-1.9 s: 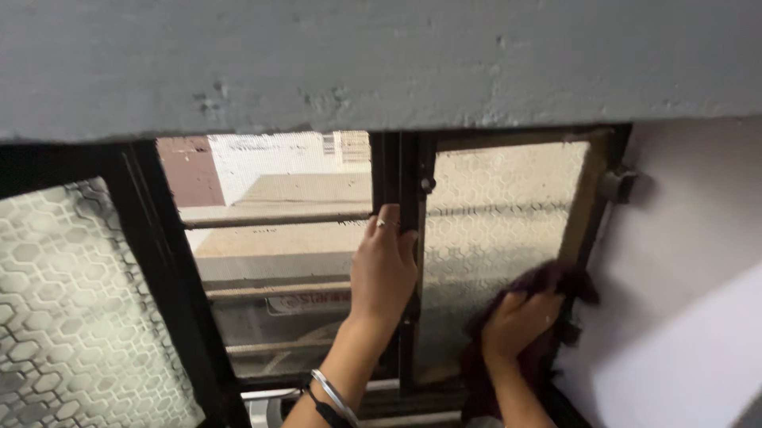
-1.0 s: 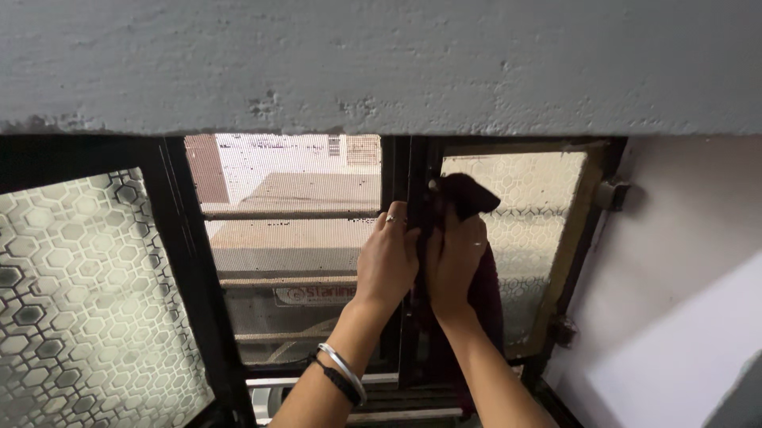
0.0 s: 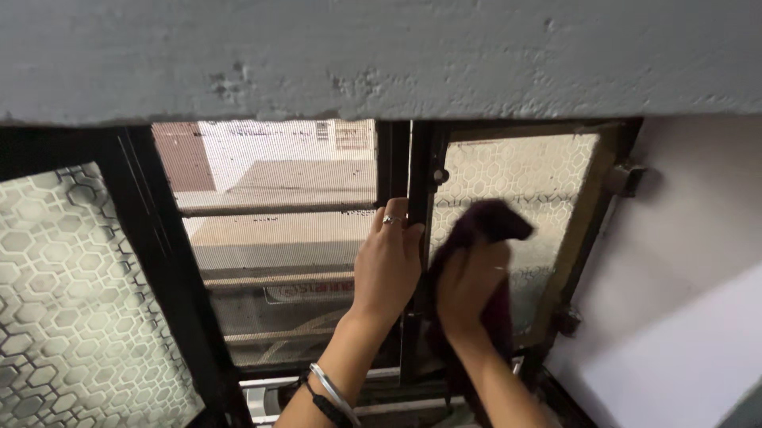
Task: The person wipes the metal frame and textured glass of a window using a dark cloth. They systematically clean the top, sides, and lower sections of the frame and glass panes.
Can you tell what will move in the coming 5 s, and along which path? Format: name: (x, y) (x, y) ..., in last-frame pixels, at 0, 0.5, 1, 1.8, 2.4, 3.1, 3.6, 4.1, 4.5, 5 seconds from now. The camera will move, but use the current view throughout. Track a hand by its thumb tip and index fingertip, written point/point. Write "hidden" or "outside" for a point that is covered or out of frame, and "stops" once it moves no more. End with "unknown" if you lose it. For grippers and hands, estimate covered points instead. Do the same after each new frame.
maroon and purple cloth: (479, 297) (462, 356) (496, 292) (519, 324) (465, 375) (533, 304) (761, 400) outside outside outside
metal-framed textured glass window shutter: (506, 244) (500, 238) (499, 238) (499, 239) (497, 236) (535, 298) (635, 363) (705, 398) (713, 401) outside
left hand: (414, 224)/(405, 205) (433, 268)/(393, 210) (412, 290)/(417, 238) (409, 304)/(448, 253) (440, 311)/(449, 264) (488, 323)/(439, 255) outside/(633, 343) outside outside outside/(744, 263)
right hand: (459, 249)/(480, 231) (453, 322)/(466, 309) (489, 246)/(513, 226) (524, 264)/(552, 251) (456, 322)/(474, 312) (539, 249)/(559, 214) outside outside unknown

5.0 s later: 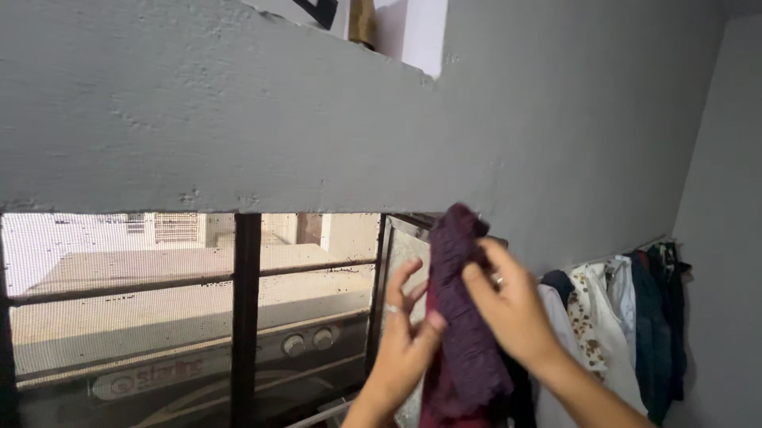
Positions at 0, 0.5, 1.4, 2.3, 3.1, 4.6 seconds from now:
maroon and purple cloth: (458, 321) (437, 311) (438, 292) (433, 298) (412, 322) (423, 340)
metal-framed textured glass window shutter: (407, 321) (407, 321) (415, 299) (392, 284) (371, 287) (392, 296)
left hand: (448, 317)/(415, 264) (431, 286)/(406, 247) (454, 277)/(450, 239) (475, 296)/(471, 259) (449, 327)/(445, 288) (469, 339)/(462, 302)
right hand: (465, 268)/(460, 248) (485, 240)/(487, 213) (501, 238)/(494, 227) (496, 237)/(491, 227) (488, 256)/(498, 230) (484, 295)/(499, 266)

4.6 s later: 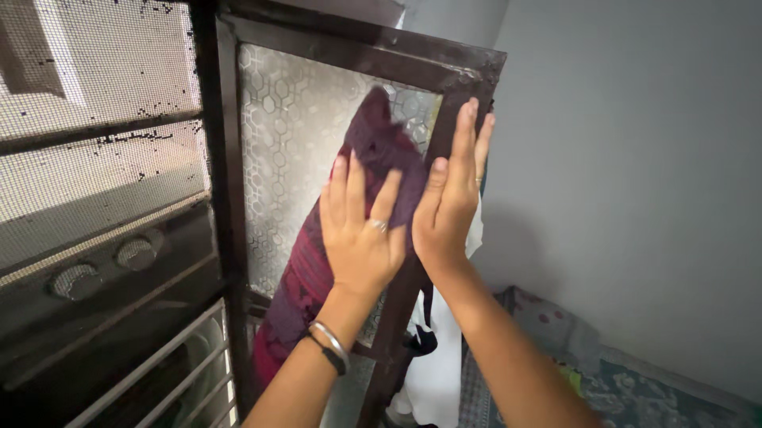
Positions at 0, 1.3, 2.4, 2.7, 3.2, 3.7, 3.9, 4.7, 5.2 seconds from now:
maroon and purple cloth: (339, 232) (320, 283) (328, 310) (303, 266) (283, 331) (310, 319) (308, 301) (310, 327) (278, 306)
left hand: (399, 216)/(394, 171) (360, 260)/(336, 223) (377, 287)/(363, 250) (338, 234)/(308, 205) (281, 291)/(250, 285) (323, 269)/(289, 252) (358, 251)/(331, 222) (332, 288)/(298, 271) (259, 257)/(224, 257)
right hand: (444, 157)/(468, 110) (435, 172)/(463, 125) (392, 252)/(389, 209) (389, 250)/(388, 208) (390, 250)/(386, 209) (391, 251)/(387, 211) (389, 251)/(386, 211) (386, 257)/(380, 213) (385, 256)/(379, 213)

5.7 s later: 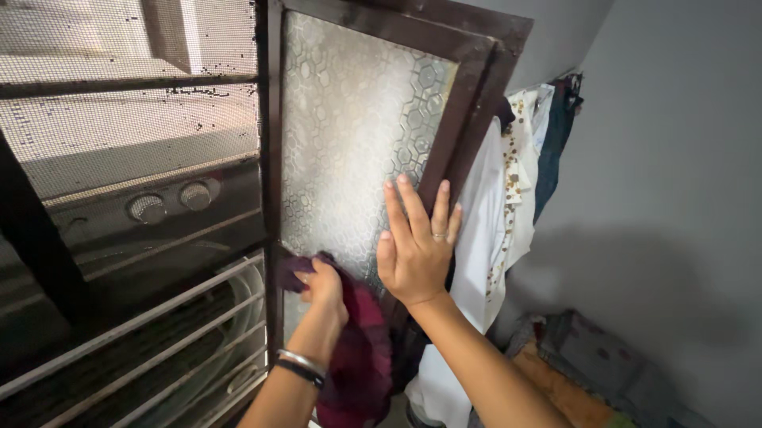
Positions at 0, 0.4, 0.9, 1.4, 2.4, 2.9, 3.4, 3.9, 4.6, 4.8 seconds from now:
maroon and purple cloth: (351, 333) (389, 356) (335, 333) (308, 231) (319, 281) (286, 215) (113, 235) (152, 188) (229, 250) (249, 199)
metal-framed textured glass window shutter: (355, 155) (356, 155) (355, 155) (356, 148) (346, 162) (292, 171) (205, 164) (196, 152) (201, 146) (201, 146)
left hand: (313, 260)/(294, 273) (353, 285)/(340, 304) (306, 247)/(291, 266) (339, 195)/(306, 174) (341, 208)/(318, 187) (271, 155)/(265, 124) (121, 135)/(70, 48) (197, 159)/(226, 97) (193, 162)/(180, 109) (181, 141)/(167, 105)
right hand: (385, 231)/(389, 186) (383, 230)/(387, 185) (384, 233)/(387, 187) (378, 234)/(385, 186) (362, 289)/(348, 248) (346, 230)/(336, 193) (165, 218)/(155, 182) (198, 181)/(155, 174) (253, 122)/(265, 100) (215, 120)/(234, 89)

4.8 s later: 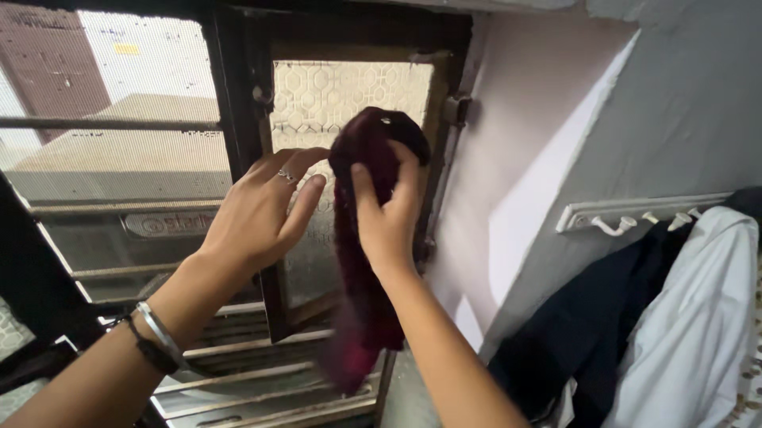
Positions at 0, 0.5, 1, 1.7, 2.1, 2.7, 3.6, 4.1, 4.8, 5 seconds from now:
maroon and purple cloth: (367, 238) (353, 228) (63, 312) hidden hidden hidden outside (60, 256) (114, 212) (113, 211)
metal-framed textured glass window shutter: hidden outside outside outside outside hidden outside (10, 212) (9, 209) (29, 199)
left hand: (316, 179)/(321, 150) (300, 193)/(309, 174) outside unknown
right hand: (359, 166)/(386, 142) (335, 166)/(365, 147) (3, 231)/outside unknown

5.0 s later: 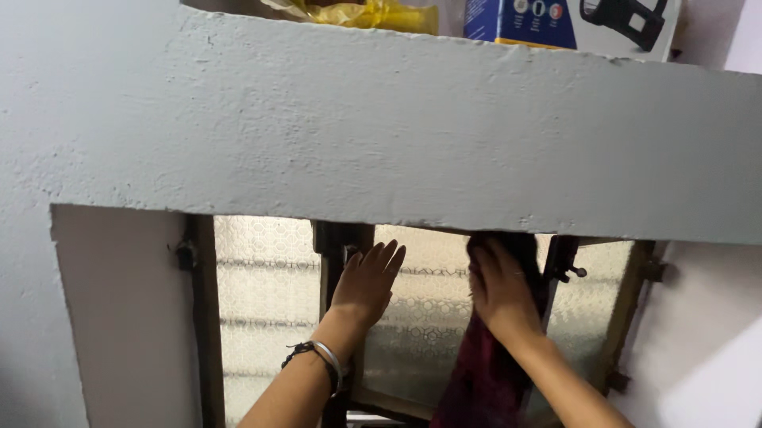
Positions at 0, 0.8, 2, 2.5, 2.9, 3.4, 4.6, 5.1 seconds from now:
maroon and purple cloth: (491, 333) (512, 345) (517, 314) (491, 300) (459, 302) (407, 301) (430, 306) (420, 335)
metal-framed textured glass window shutter: (429, 321) (424, 316) (430, 302) (412, 300) (415, 294) stops
left hand: (388, 291)/(401, 247) (438, 295)/(436, 255) (493, 276)/(497, 243) (452, 273)/(469, 244) (378, 257)/(393, 239) (365, 256)/(374, 235) (359, 291)/(372, 270) (359, 294)/(370, 271)
right hand: (472, 274)/(475, 247) (531, 310)/(527, 288) (540, 271)/(535, 241) (501, 262)/(513, 240) (469, 253)/(501, 235) (407, 270)/(410, 234) (414, 274)/(421, 243) (400, 316)/(397, 287)

